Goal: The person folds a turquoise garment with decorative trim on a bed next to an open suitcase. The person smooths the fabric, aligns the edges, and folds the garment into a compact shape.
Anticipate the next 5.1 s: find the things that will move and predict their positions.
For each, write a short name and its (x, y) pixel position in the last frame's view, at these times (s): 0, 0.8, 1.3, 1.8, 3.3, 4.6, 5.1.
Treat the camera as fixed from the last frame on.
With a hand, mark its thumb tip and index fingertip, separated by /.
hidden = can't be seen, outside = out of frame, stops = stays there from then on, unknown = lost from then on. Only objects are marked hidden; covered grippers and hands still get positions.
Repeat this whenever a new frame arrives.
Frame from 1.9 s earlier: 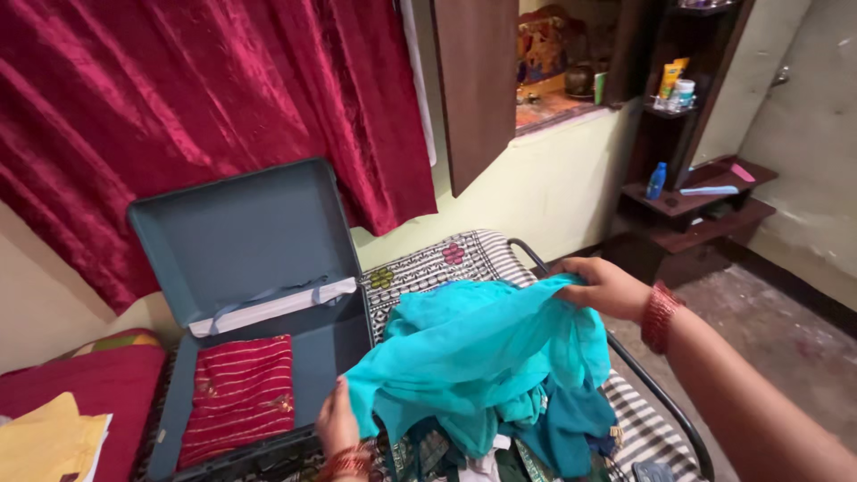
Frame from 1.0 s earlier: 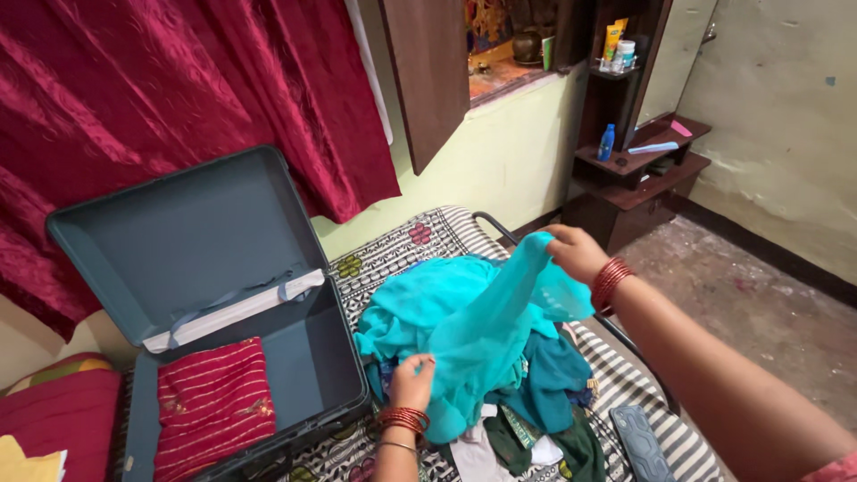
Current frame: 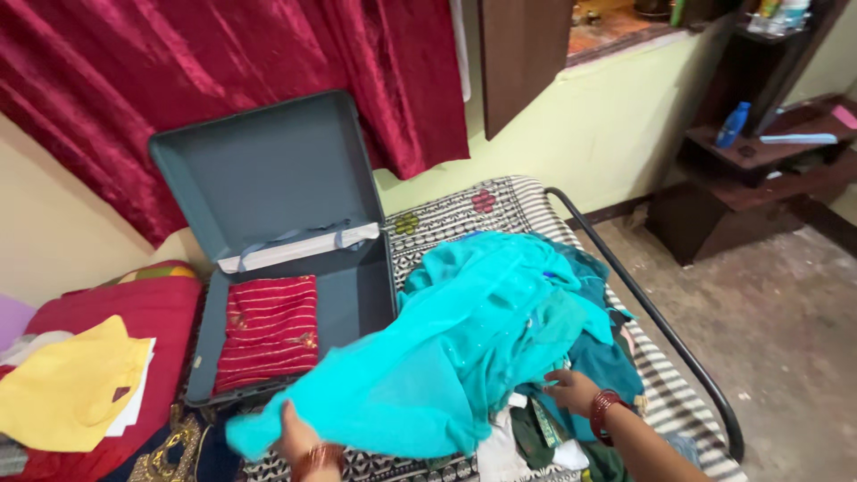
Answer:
turquoise saree with silver trim: (449, 341) (470, 340) (465, 345) (527, 368) (520, 346) (499, 340) (500, 364)
left hand: (277, 398)/(296, 398) (377, 417)/(362, 419) (529, 381)/(521, 354) (687, 419)/(688, 410) (365, 304)/(369, 297) (512, 301)/(508, 281) (521, 268)/(524, 270)
right hand: (540, 386)/(541, 375) (553, 319)/(539, 320) (613, 356)/(597, 340) (745, 435)/(726, 409) (704, 221)/(687, 218) (563, 254)/(554, 239) (561, 303)/(555, 288)

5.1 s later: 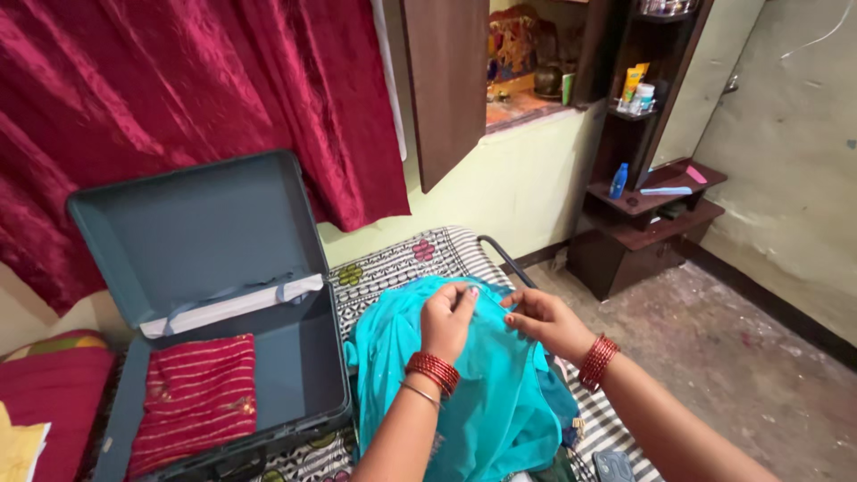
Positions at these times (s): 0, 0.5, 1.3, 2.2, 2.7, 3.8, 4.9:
turquoise saree with silver trim: (462, 382) (460, 379) (444, 371) (457, 361) (476, 347) (489, 353) (443, 370)
left hand: (474, 291)/(476, 293) (389, 262)/(391, 260) (277, 320)/(282, 315) (501, 319)/(502, 316) (496, 382)/(490, 353) (492, 379)/(492, 377) (314, 369)/(325, 361)
right hand: (509, 320)/(503, 309) (526, 404)/(532, 398) (610, 253)/(601, 248) (499, 345)/(496, 320) (526, 285)/(519, 287) (667, 259)/(664, 261) (586, 288)/(576, 286)

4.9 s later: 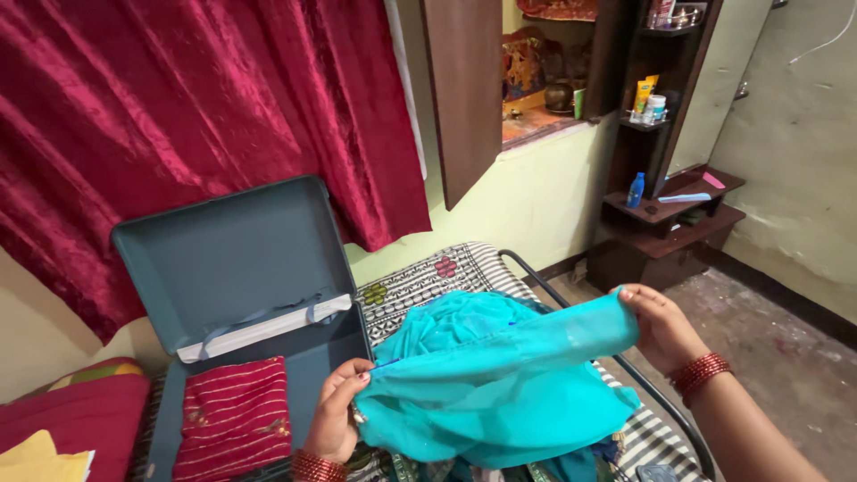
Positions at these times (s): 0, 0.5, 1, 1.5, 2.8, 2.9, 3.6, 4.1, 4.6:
turquoise saree with silver trim: (489, 378) (492, 386) (479, 375) (512, 382) (583, 382) (581, 384) (564, 379) (563, 380) (555, 383)
left hand: (364, 378)/(373, 370) (441, 356)/(458, 356) (511, 365)/(531, 358) (556, 367)/(557, 361) (536, 350)/(536, 355) (533, 350)/(535, 353) (533, 387)/(524, 390) (534, 379)/(532, 385) (541, 363)/(544, 368)
right hand: (628, 294)/(616, 293) (568, 316)/(564, 315) (539, 353)/(529, 355) (588, 348)/(581, 349) (734, 279)/(719, 281) (725, 280)/(711, 282) (702, 276)/(692, 276) (698, 288)/(689, 293) (685, 304)/(675, 308)

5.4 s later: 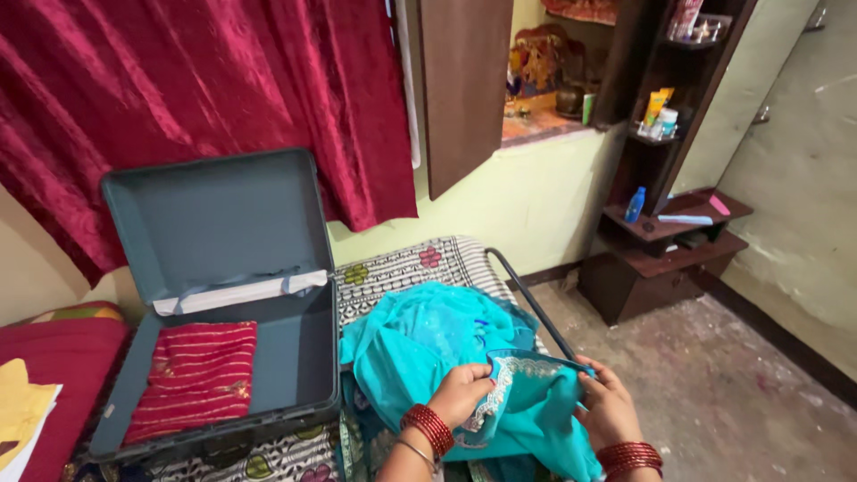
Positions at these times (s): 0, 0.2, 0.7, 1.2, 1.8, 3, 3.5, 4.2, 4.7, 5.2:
turquoise saree with silver trim: (462, 368) (466, 368) (498, 372) (535, 367) (537, 375) (499, 374) (502, 374) stops
left hand: (494, 384)/(503, 377) (506, 383)/(517, 377) (569, 370)/(575, 367) (564, 395)/(568, 378) (546, 387)/(530, 366) (483, 366)/(482, 357) (495, 370)/(491, 356) (496, 372)/(490, 360) (491, 376)/(483, 362) (491, 378)/(483, 364)
right hand: (583, 374)/(577, 358) (565, 380)/(558, 367) (591, 377)/(584, 370) (659, 342)/(647, 337) (714, 334)/(705, 327) (636, 340)/(628, 337) (637, 345)/(628, 344) (632, 351)/(626, 351) stops

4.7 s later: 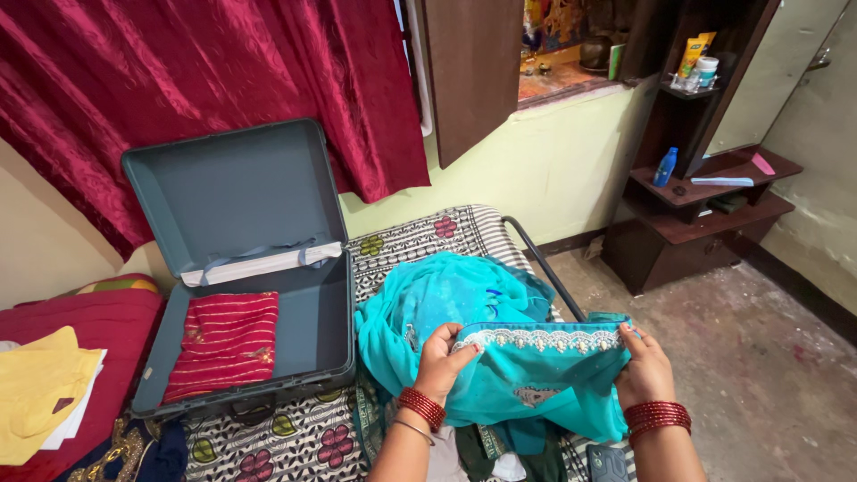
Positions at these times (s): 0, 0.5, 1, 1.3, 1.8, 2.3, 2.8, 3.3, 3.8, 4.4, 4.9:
turquoise saree with silver trim: (493, 348) (494, 347) (493, 347) (494, 349) (493, 348) (494, 348) (483, 342) (310, 329) (392, 308) (490, 311) (462, 326)
left hand: (477, 347)/(471, 333) (477, 348)/(470, 334) (473, 349)/(470, 335) (468, 355)/(464, 341) (468, 366)/(463, 353) (465, 362)/(464, 355) (398, 327)/(396, 319) (35, 339)/(43, 331) (311, 295)/(315, 291) (424, 303)/(422, 308) (468, 283)/(467, 293)
right hand: (626, 327)/(620, 324) (627, 326)/(619, 322) (630, 321)/(622, 317) (629, 305)/(619, 303) (619, 272)/(611, 269) (613, 261)/(608, 258) (534, 237)/(534, 235) (295, 185)/(294, 183) (409, 112)/(408, 112) (662, 166)/(657, 169) (571, 256)/(569, 246)

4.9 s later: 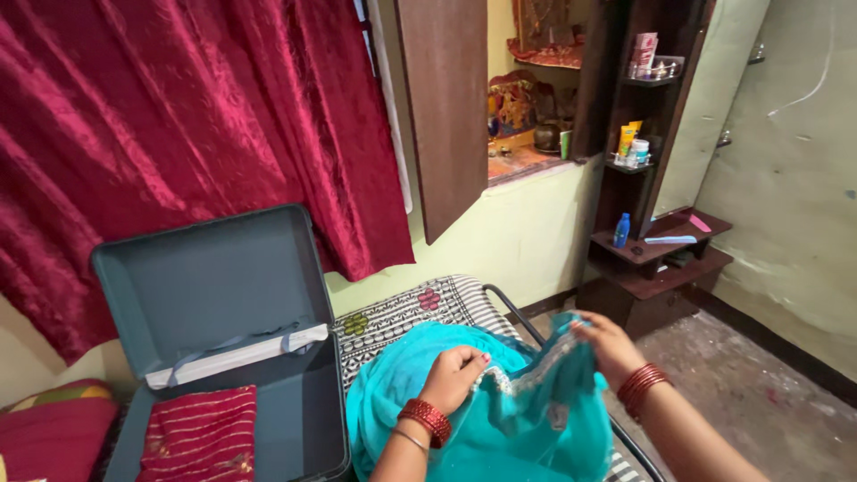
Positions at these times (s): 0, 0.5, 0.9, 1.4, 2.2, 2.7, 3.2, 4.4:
turquoise saree with silver trim: (482, 404) (471, 418) (471, 417) (499, 398) (481, 417) (458, 421) (478, 417) (495, 450)
left hand: (486, 358)/(485, 368) (500, 358)/(498, 369) (491, 363)/(491, 370) (471, 360)/(462, 377) (478, 338)/(468, 319) (525, 424)/(508, 402) (518, 426)/(519, 422) outside
right hand: (576, 321)/(571, 311) (520, 389)/(502, 368) (525, 374)/(512, 360) (598, 298)/(583, 287) (576, 338)/(584, 325) (535, 380)/(526, 373) (545, 424)/(536, 406) outside

